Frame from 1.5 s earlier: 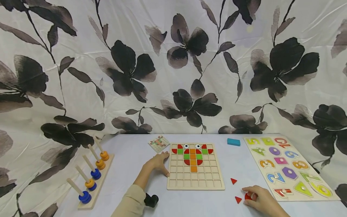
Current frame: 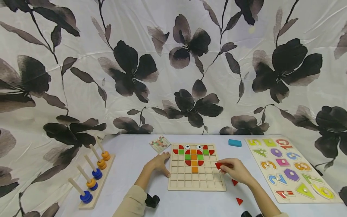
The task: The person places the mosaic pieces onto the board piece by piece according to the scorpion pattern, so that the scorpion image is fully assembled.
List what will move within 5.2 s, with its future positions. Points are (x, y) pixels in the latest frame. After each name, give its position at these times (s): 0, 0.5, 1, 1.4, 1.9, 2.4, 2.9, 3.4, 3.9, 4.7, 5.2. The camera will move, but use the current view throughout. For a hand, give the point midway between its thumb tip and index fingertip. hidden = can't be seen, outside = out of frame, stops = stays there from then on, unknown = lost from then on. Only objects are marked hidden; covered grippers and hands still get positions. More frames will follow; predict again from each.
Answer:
red quarter-circle mosaic piece: (219, 165) (202, 161) (199, 159) (201, 158) (200, 157) (200, 155) (200, 155) (196, 169) (194, 175) stops
right hand: (213, 164) (197, 159) (191, 157) (193, 157) (195, 156) (194, 153) (194, 154) (190, 167) (188, 174) (188, 175) (191, 176)

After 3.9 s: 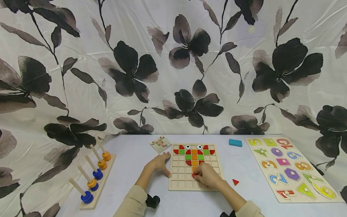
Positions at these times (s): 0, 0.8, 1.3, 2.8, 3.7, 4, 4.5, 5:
red triangle mosaic piece: (235, 181) (235, 181) (235, 181) (236, 180) (204, 171) (202, 175) (202, 175) (203, 177)
right hand: (188, 174) (189, 175) (191, 176) (226, 182) (199, 169) (196, 173) stops

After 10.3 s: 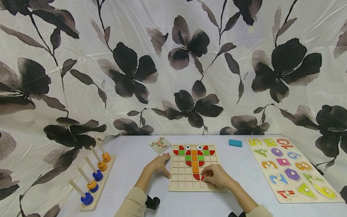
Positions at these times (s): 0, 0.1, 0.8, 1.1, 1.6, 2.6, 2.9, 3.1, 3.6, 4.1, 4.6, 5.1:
red triangle mosaic piece: hidden (239, 201) (239, 201) (240, 202) (237, 201) (208, 181) (205, 183) stops
right hand: (198, 175) (201, 173) (233, 195) (232, 202) (227, 203) (203, 181) (199, 183) (197, 184) stops

